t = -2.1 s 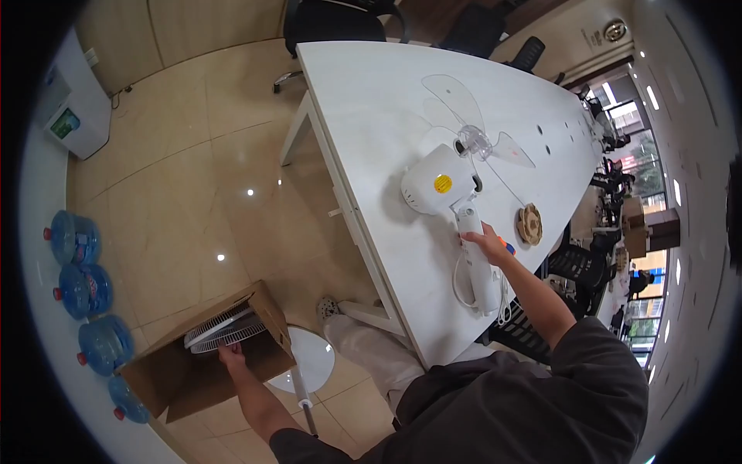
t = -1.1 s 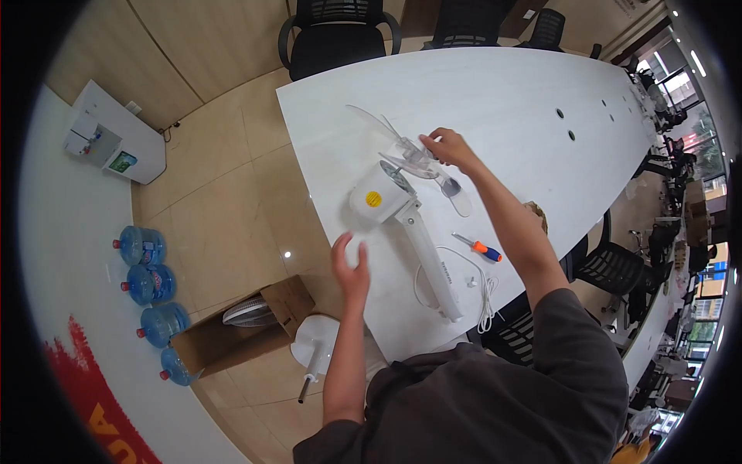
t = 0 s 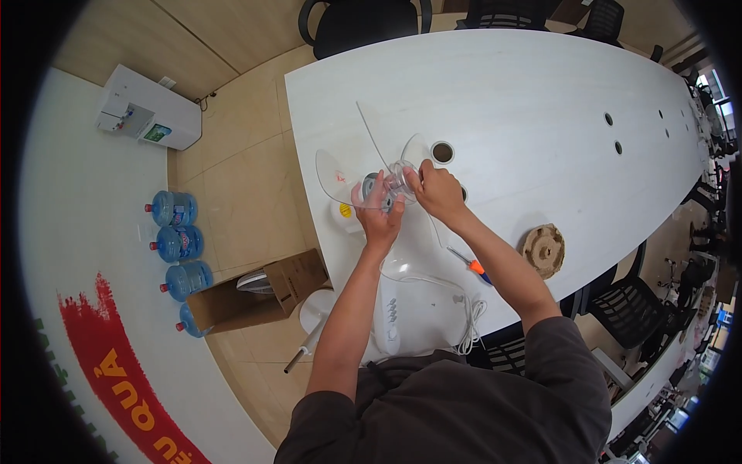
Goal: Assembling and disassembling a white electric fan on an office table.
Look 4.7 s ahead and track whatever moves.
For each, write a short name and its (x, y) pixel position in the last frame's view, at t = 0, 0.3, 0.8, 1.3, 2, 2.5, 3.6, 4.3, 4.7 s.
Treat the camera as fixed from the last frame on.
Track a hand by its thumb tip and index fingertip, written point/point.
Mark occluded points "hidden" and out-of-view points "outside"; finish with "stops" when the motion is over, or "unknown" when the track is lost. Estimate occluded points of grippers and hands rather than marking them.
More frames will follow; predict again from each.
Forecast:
white fan motor with control column: (362, 230) (357, 229) (372, 243) (374, 246) (371, 247) (367, 238) (389, 258) (367, 272) (375, 270)
clear plastic fan blade: (399, 182) (398, 185) (393, 191) (401, 193) (391, 199) (393, 193) (374, 213) (375, 202) (383, 201)
white blade locking cap: hidden hidden (408, 189) hidden hidden (408, 185) (389, 194) hidden hidden
left hand: (403, 196)/(380, 171) (399, 199)/(384, 174) (384, 204)/(375, 178) (391, 200)/(384, 176) (384, 203)/(381, 181) (347, 222)/(327, 213) (392, 264)/(388, 252) (379, 203)/(390, 192) (382, 199)/(393, 192)
right hand: (405, 170)/(420, 179) (406, 172)/(421, 191) (398, 182)/(417, 195) (405, 184)/(425, 198) (400, 187)/(417, 198) (396, 175)/(412, 191) (381, 188)/(405, 195) (380, 179)/(405, 184) (386, 183)/(409, 185)

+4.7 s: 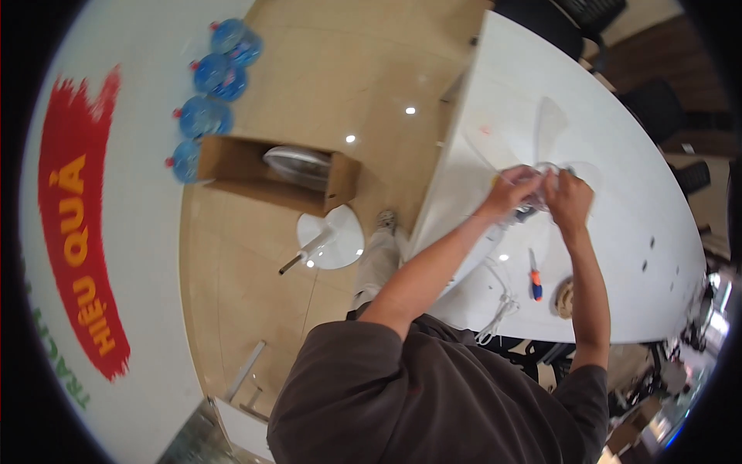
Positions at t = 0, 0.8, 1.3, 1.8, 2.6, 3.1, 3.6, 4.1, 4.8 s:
white fan motor with control column: (496, 232) (489, 226) (489, 237) (488, 235) (489, 231) (491, 234) (494, 232) (498, 232) (510, 180)
clear plastic fan blade: (543, 183) (525, 176) (527, 178) (526, 178) (530, 183) (533, 187) stops
white blade locking cap: hidden hidden (539, 176) (537, 176) (540, 183) (543, 186) (538, 188) (540, 191) (545, 190)
left hand: (536, 179)/(540, 179) (516, 174)/(525, 172) (522, 181)/(525, 179) (518, 179)/(522, 175) (524, 184)/(528, 184) (520, 187)/(524, 181) (520, 189)/(523, 182) (524, 193)/(526, 182) (528, 201)/(529, 183)
right hand: (548, 171)/(559, 185) (525, 171)/(542, 182) (537, 167)/(545, 190) (532, 170)/(546, 190) (533, 179)/(551, 194) (543, 202)/(559, 185) (534, 200)/(550, 185) (534, 194)/(550, 190) (541, 190)/(558, 193)

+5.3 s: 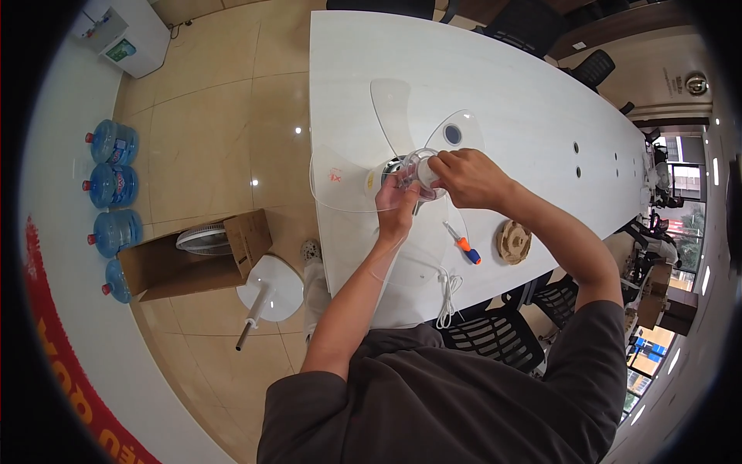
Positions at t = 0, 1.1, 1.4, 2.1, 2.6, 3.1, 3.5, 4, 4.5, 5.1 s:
white fan motor with control column: (391, 172) (389, 176) (391, 174) (390, 176) (391, 176) (389, 174) (388, 175) (391, 174) (395, 174) (394, 248)
white blade locking cap: (428, 172) (435, 175) (439, 178) (439, 173) (439, 176) (437, 175) (444, 176) (441, 175) (448, 178) (450, 176)
right hand: (438, 185)/(443, 170) (441, 182)/(453, 173) (446, 177)/(458, 167) (444, 186)/(453, 170) (440, 187)/(437, 171) (441, 182)/(451, 164) (435, 175)/(443, 140) (438, 191)/(434, 163) (436, 180)/(456, 169) (435, 189)/(443, 167)

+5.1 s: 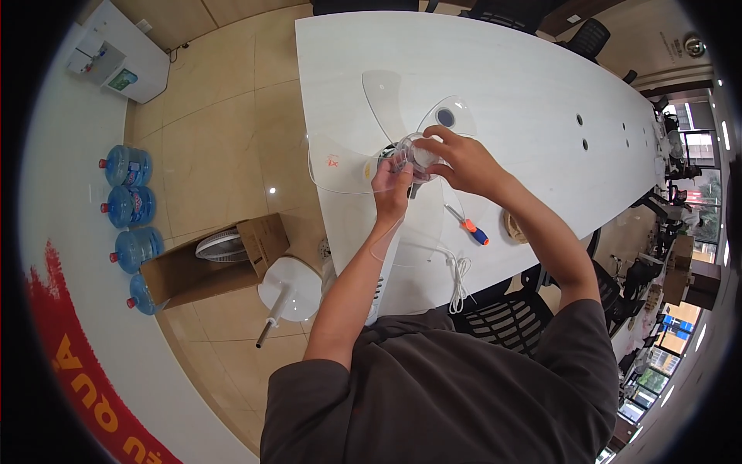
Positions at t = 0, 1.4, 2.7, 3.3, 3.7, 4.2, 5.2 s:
white fan motor with control column: (392, 232) (395, 222) (388, 211) (373, 206) (372, 206) (397, 215) (422, 205)
clear plastic fan blade: (416, 157) (417, 157) (413, 153) (497, 127) (496, 138) stops
white blade locking cap: (425, 152) (473, 203) hidden (478, 201) stops
left hand: (407, 167)/(407, 156) (399, 168)/(398, 157) (393, 167)/(397, 152) (383, 161)/(383, 155) (380, 158)/(381, 155) (416, 170)/(416, 163) (286, 271)/(281, 263)
right hand: (422, 170)/(429, 147) (471, 199)/(484, 194) (435, 179)/(442, 148) (492, 152)/(509, 145) (488, 158)/(507, 152) (413, 187)/(420, 168) (442, 179)/(437, 184)

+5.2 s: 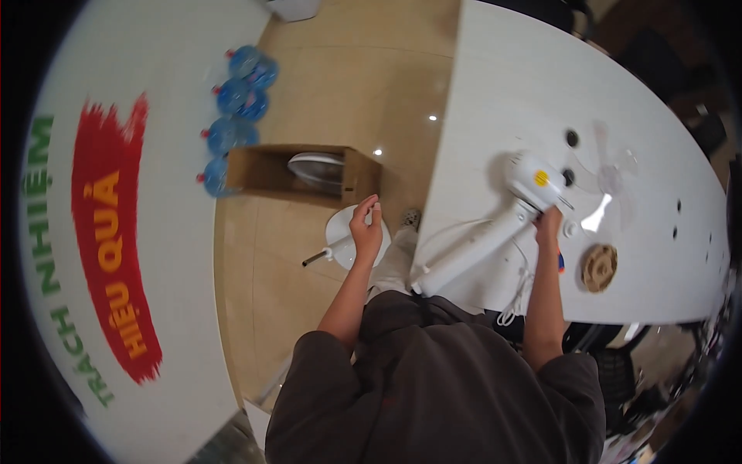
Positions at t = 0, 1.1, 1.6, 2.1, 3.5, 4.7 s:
white wire rear fan grille: (317, 173) (331, 174) (315, 187) (273, 183) (486, 77) (612, 188)
left hand: (375, 206)/(374, 198) (345, 163)/(348, 170) (302, 190)/(310, 192) (249, 198)/(257, 200) (336, 137)/(342, 100) (504, 224)/(511, 170)
right hand: (547, 197)/(541, 201) (591, 226)/(593, 238) (576, 220)/(579, 224) (457, 170)/(466, 153) (593, 135)/(584, 132) (591, 197)/(622, 186)

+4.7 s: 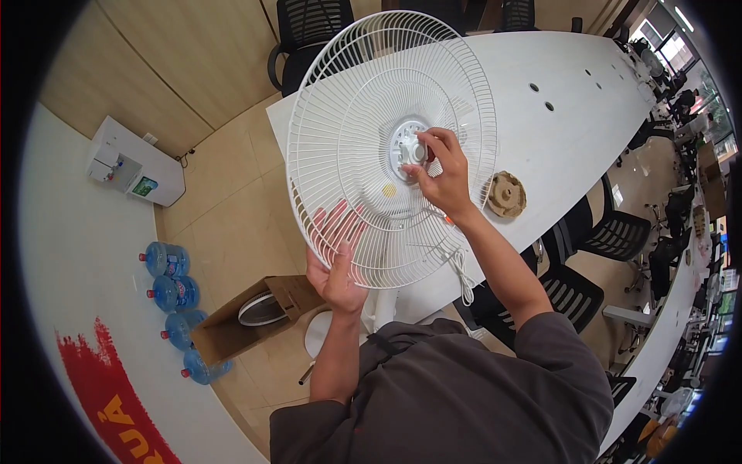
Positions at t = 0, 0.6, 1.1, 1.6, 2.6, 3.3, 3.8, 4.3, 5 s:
white fan motor with control column: (397, 220) (397, 220) (397, 220) (397, 220) (396, 225) (394, 229) (395, 231) (373, 239) (370, 260)
white wire rear fan grille: (407, 150) (409, 151) (464, 129) (467, 127) (543, 151) (531, 170) (528, 173) (524, 168) (435, 188)
left hand: (342, 244)/(323, 210) (351, 246)/(328, 211) (472, 272)/(486, 251) (506, 261)/(514, 237) (388, 198)/(354, 204) (377, 196)/(356, 199) (379, 202)/(370, 196) (335, 213)/(341, 204) (320, 241)/(324, 218)
right hand: (408, 169)/(419, 139) (412, 173)/(417, 138) (441, 142)/(452, 118) (464, 134)/(475, 116) (534, 165)/(538, 162) (527, 182)/(531, 179) (524, 185)/(527, 181) (523, 174)/(522, 168) (426, 172)/(425, 160)

